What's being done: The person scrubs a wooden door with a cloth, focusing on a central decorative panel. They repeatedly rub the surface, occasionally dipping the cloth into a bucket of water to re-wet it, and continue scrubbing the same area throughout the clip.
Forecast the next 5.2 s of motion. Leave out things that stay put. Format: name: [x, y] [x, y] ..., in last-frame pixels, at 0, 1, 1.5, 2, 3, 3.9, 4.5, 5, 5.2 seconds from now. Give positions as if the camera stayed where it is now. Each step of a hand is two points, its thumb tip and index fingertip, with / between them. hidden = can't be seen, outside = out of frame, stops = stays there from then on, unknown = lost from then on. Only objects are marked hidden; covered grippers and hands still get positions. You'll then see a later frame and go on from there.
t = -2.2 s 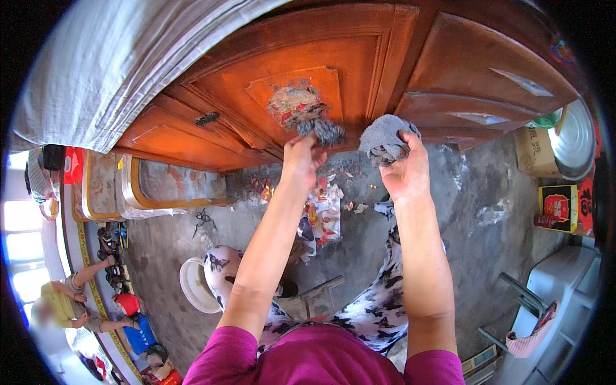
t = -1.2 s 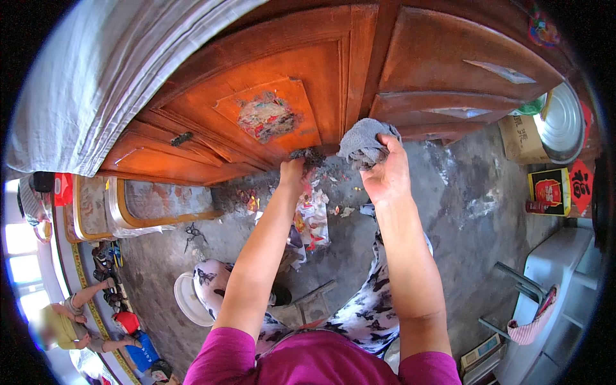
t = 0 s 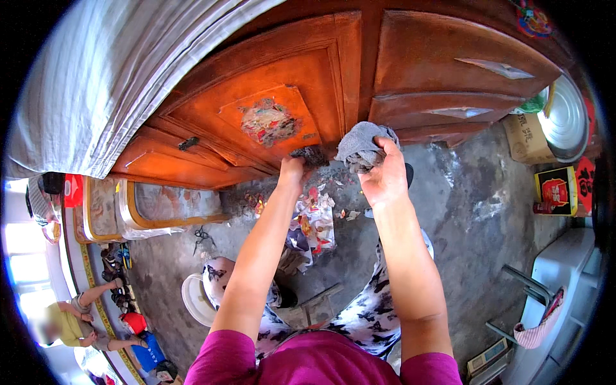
steel wool scrubber: [310, 155] [304, 140] [284, 147] [309, 131] [301, 104] [282, 107] [291, 128] [297, 143] [278, 126]
grey cloth: [364, 146] [355, 155] [228, 222] stops
left hand: [301, 156]/[307, 149] [296, 141]/[301, 140] [280, 152]/[286, 149] [277, 164]/[279, 154] [242, 172]/[218, 148] stops
right hand: [378, 135]/[371, 130] [359, 144]/[359, 139] [309, 159]/[323, 158] [307, 134]/[326, 121] [306, 114]/[294, 101] [295, 114]/[274, 109] [295, 127]/[278, 128] [304, 144]/[285, 143] [294, 120]/[274, 120]

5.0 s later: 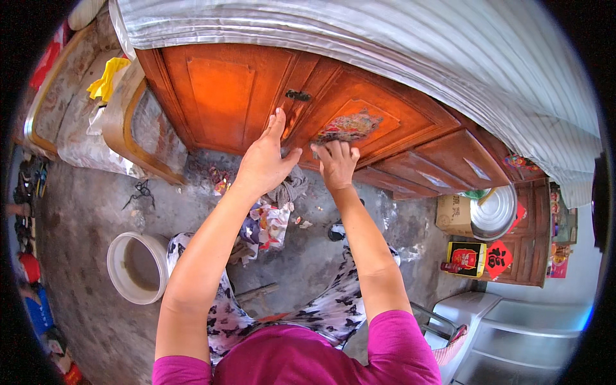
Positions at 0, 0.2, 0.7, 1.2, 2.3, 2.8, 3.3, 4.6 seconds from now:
steel wool scrubber: [322, 149] [333, 131] [344, 126] [347, 129] [349, 120] [357, 122] [368, 127] [380, 134]
right hand: [325, 152]/[314, 144] [346, 134]/[337, 126] [354, 129]/[346, 120] [353, 135]/[348, 127] [359, 128]/[361, 115] [361, 126]/[367, 114] [371, 132]/[377, 121] [376, 137]/[385, 133]

